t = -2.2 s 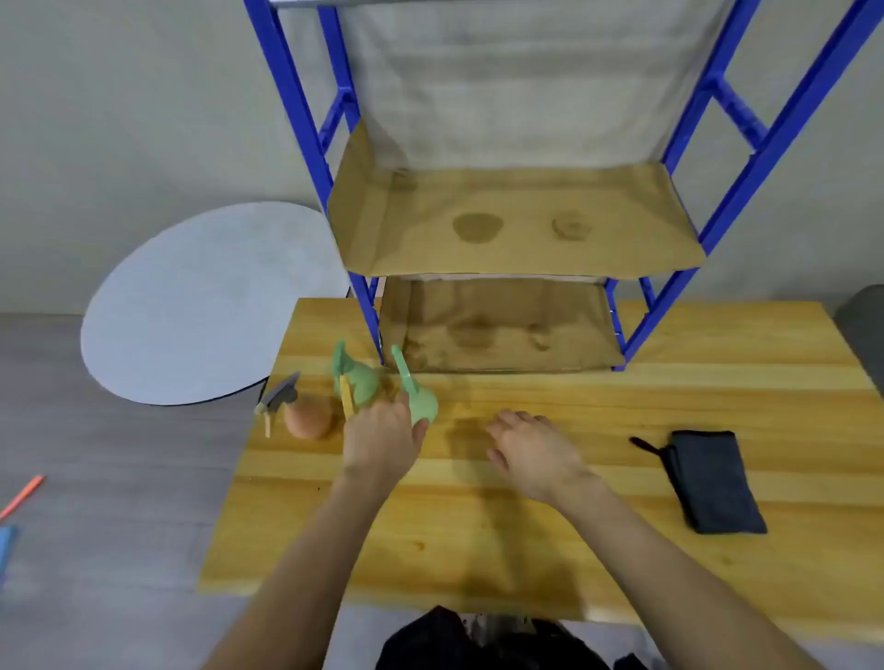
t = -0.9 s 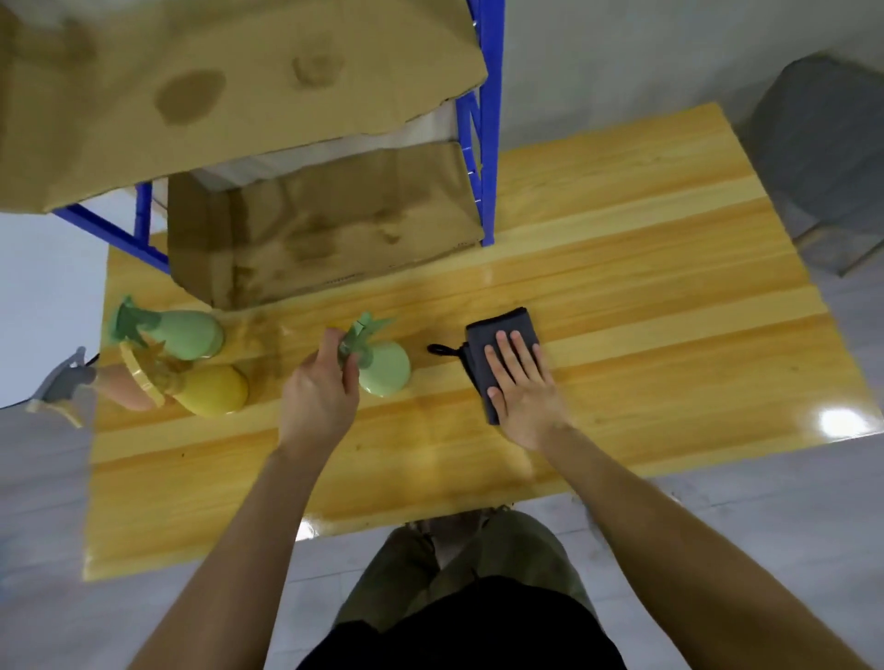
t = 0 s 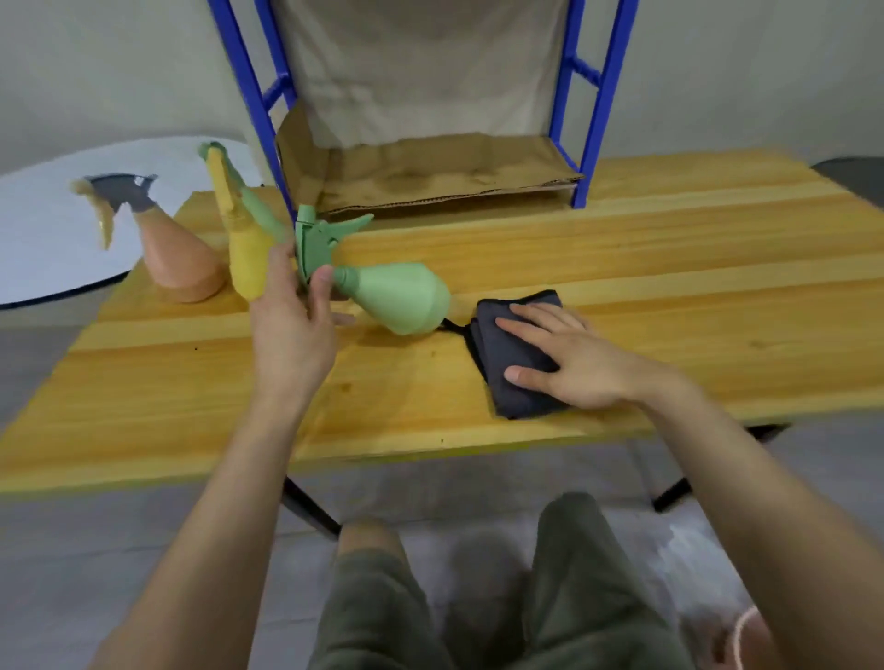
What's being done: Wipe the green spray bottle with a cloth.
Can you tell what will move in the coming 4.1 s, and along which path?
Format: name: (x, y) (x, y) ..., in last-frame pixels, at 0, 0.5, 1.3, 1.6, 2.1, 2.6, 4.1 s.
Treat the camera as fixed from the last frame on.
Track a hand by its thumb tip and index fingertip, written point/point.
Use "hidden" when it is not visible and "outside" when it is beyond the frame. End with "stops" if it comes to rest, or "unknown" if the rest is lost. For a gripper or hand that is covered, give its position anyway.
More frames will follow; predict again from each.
light green spray bottle: (387, 293) (396, 339) (395, 350) (359, 333) (386, 328) (441, 333) (447, 339)
dark gray cloth: (517, 352) (530, 394) (429, 326) (404, 350) (448, 338) (480, 304) (517, 313)
left hand: (323, 267)/(305, 248) (309, 304)/(304, 307) (330, 329)/(321, 323) (346, 322)/(339, 316) (359, 294)/(349, 302) (377, 319)/(386, 275) (390, 324)/(395, 333)
right hand: (506, 370)/(501, 315) (528, 362)/(537, 344) (419, 295)/(428, 298) (386, 337)/(395, 322) (424, 333)/(418, 295) (454, 270)/(444, 278) (489, 290)/(489, 277)

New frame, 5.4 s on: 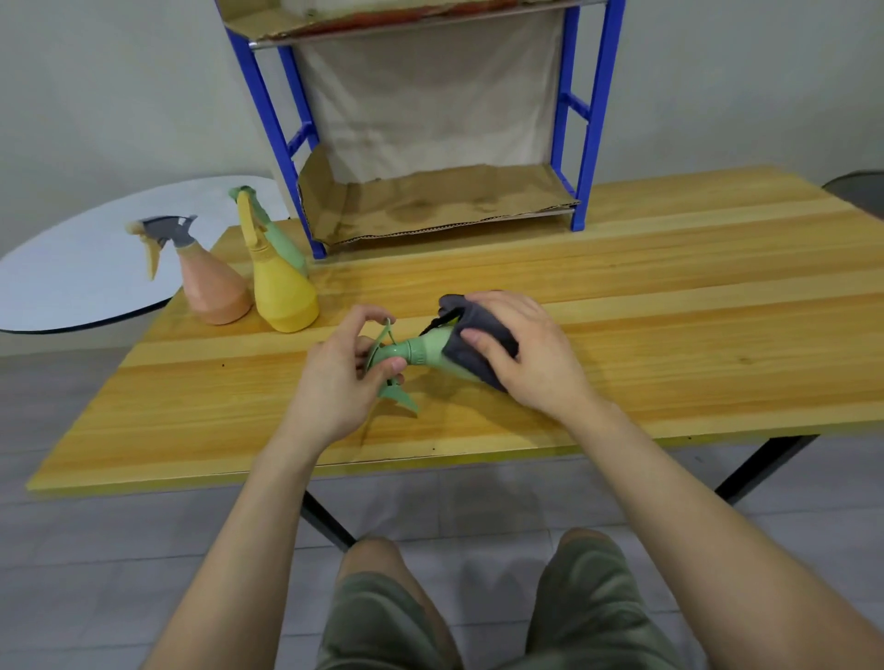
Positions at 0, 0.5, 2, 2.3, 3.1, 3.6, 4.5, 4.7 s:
light green spray bottle: (438, 349) (433, 334) (446, 336) (412, 334) (388, 310) (385, 317) (414, 323) (417, 324)
dark gray cloth: (478, 341) (518, 345) (544, 315) (454, 346) (476, 327) (516, 341) (467, 301) (472, 297)
left hand: (402, 359)/(392, 323) (383, 346)/(368, 315) (378, 317)/(375, 325) (377, 351)/(373, 306) (350, 343)/(346, 339) (386, 331)/(331, 311) (443, 365)/(410, 276) (440, 366)/(409, 279)
right hand: (470, 328)/(469, 310) (508, 340)/(504, 304) (545, 287)/(550, 278) (442, 342)/(443, 305) (469, 311)/(474, 284) (506, 348)/(513, 331) (464, 285)/(461, 249) (465, 263)/(462, 258)

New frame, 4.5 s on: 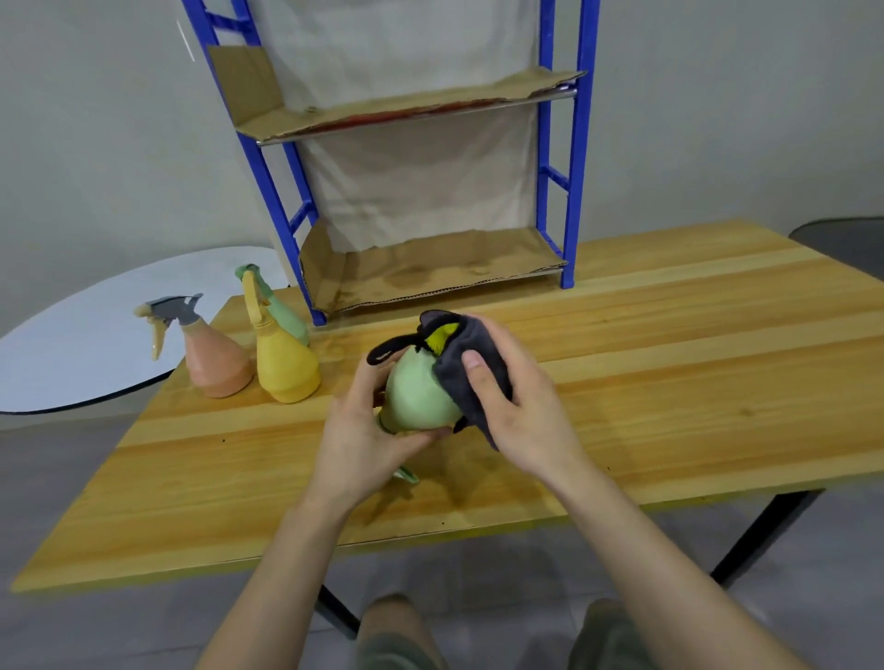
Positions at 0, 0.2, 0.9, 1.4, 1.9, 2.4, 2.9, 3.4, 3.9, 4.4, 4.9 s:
light green spray bottle: (418, 394) (421, 394) (406, 380) (386, 404) (394, 374) (396, 355) (440, 375) stops
dark gray cloth: (470, 370) (474, 365) (500, 349) (426, 385) (449, 379) (565, 404) (588, 383) (422, 305) (508, 333) (535, 394) (529, 326)
left hand: (449, 434)/(413, 349) (446, 435)/(412, 352) (427, 419)/(387, 339) (430, 408)/(397, 345) (434, 407)/(401, 341) (378, 363)/(421, 317) (420, 390)/(443, 365) (381, 345)/(388, 350) (381, 339)/(397, 344) (380, 332)/(391, 327) (378, 336)/(381, 320)
right hand: (466, 356)/(460, 321) (465, 334)/(461, 327) (512, 356)/(492, 319) (447, 383)/(419, 348) (464, 372)/(441, 337) (565, 395)/(565, 372) (581, 375)/(581, 353) (413, 296)/(397, 266) (485, 348)/(492, 314) (523, 378)/(570, 359) (518, 318)/(529, 271)

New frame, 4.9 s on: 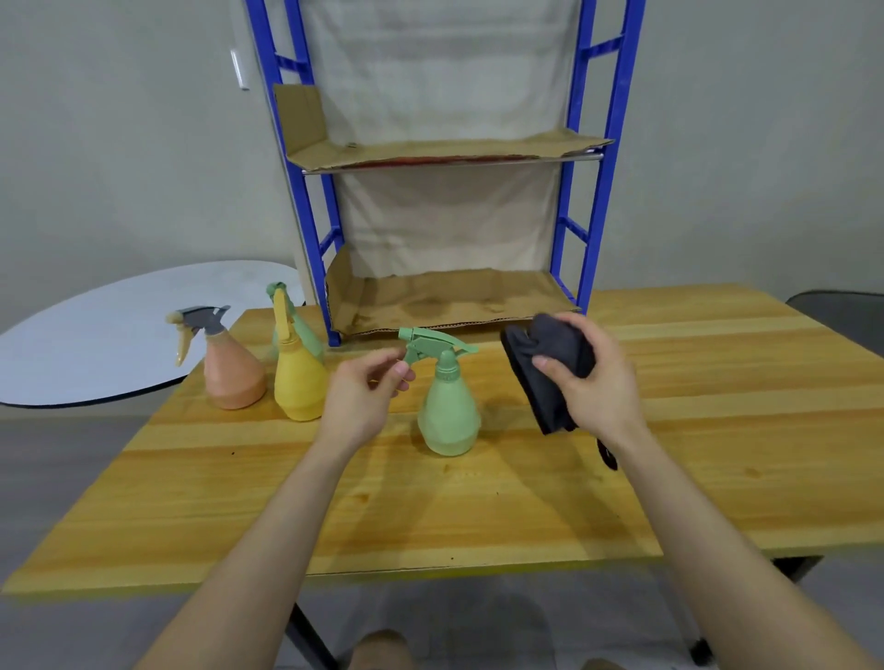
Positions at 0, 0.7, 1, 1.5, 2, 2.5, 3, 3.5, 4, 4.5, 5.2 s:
light green spray bottle: (449, 405) (460, 407) (476, 421) (477, 420) (476, 417) (478, 416) (473, 410) (465, 414) (456, 413) (452, 412) (416, 370)
dark gray cloth: (548, 367) (493, 350) (466, 350) (467, 350) (460, 348) (475, 350) (563, 380) (513, 369) (518, 390) (504, 437) (490, 453)
left hand: (399, 364)/(402, 348) (416, 369)/(428, 371) (425, 375)/(439, 382) (414, 387)/(439, 386) (427, 373)/(441, 380) (428, 374)/(441, 378) (462, 389)/(455, 404) (469, 368)/(472, 346) (464, 362)/(463, 347) (458, 351)/(448, 354) (400, 311)/(388, 319)
right hand: (538, 359)/(551, 316) (477, 353)/(477, 311) (448, 353)/(457, 310) (430, 354)/(446, 315) (449, 371)/(440, 321) (464, 368)/(455, 327) (532, 373)/(558, 338) (492, 360)/(513, 327) (494, 385)/(533, 365) (492, 419)/(506, 413) (485, 455)/(491, 417)

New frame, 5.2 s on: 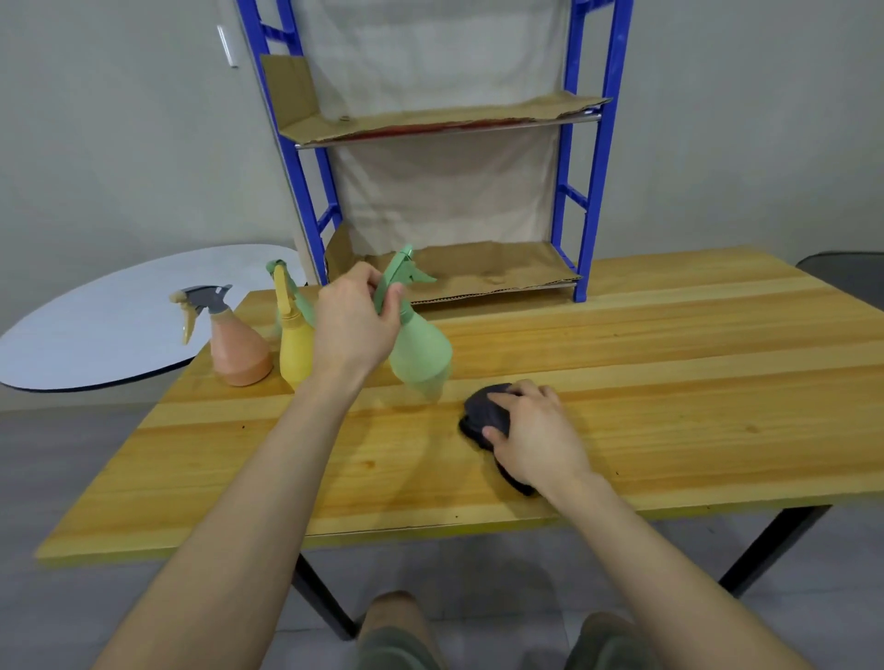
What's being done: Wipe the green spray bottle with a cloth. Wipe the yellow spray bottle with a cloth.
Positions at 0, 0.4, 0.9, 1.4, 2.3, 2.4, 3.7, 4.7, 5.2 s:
light green spray bottle: (416, 340) (391, 334) (583, 307) (596, 304) stops
dark gray cloth: (492, 420) (415, 458) (577, 415) (512, 388) (548, 392) (504, 386) (449, 402) (455, 397) (500, 395)
yellow spray bottle: (297, 344) (297, 344) (297, 344) (297, 344) (438, 379) (455, 403) (418, 412) (416, 409) (449, 408)
left hand: (397, 281)/(386, 289) (378, 274)/(366, 281) (592, 251)/(578, 254) (426, 257)/(413, 250) (378, 337)/(379, 345) (393, 370)/(393, 377) (390, 411)/(394, 401) (382, 392)/(383, 396) (385, 382)/(388, 377)
right hand: (486, 422)/(492, 386) (413, 475)/(398, 434) (570, 427)/(572, 390) (503, 394)/(508, 360) (538, 392)/(551, 355) (499, 395)/(504, 352) (444, 414)/(444, 374) (454, 417)/(442, 378) (492, 399)/(491, 362)

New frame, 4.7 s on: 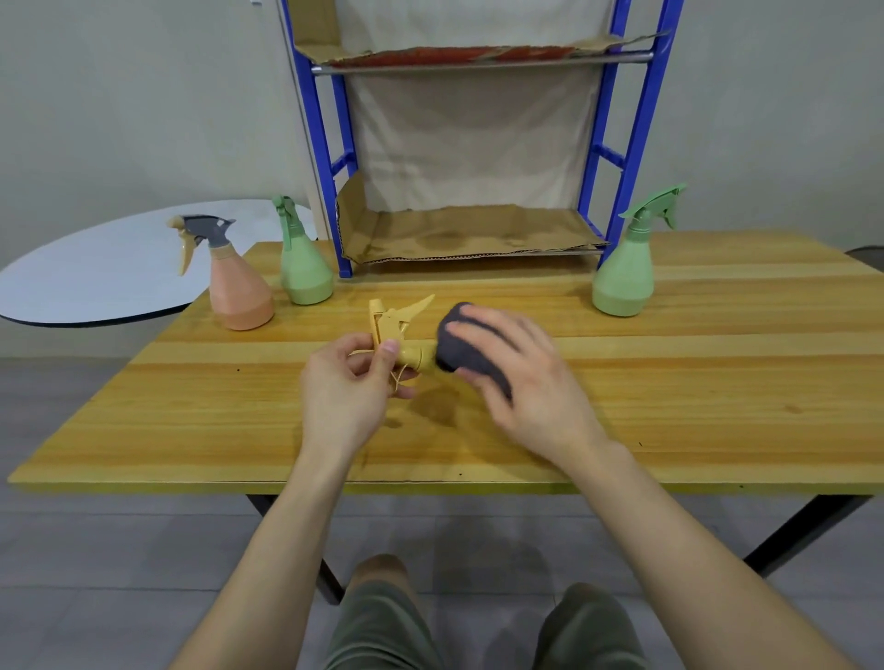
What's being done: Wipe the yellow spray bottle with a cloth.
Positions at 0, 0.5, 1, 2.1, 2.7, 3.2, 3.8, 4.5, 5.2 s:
dark gray cloth: (470, 345) (519, 349) (532, 351) (469, 346) (528, 349) (534, 366) (541, 369) (466, 329) (530, 345)
yellow spray bottle: (425, 356) (462, 356) (462, 344) (413, 380) (459, 344) (479, 315) (483, 321) (433, 342) (458, 344)
left hand: (390, 335)/(390, 341) (394, 323)/(398, 317) (407, 333)/(384, 317) (407, 346)/(413, 346) (406, 328)/(396, 313) (432, 360)/(454, 292) (488, 383)/(509, 351) (390, 308)/(390, 295) (395, 312)/(388, 310)
right hand: (467, 367)/(456, 325) (510, 352)/(511, 313) (520, 338)/(525, 307) (459, 379)/(446, 334) (522, 352)/(520, 314) (526, 369)/(524, 332) (528, 368)/(526, 332) (465, 343)/(462, 305) (518, 318)/(522, 299)

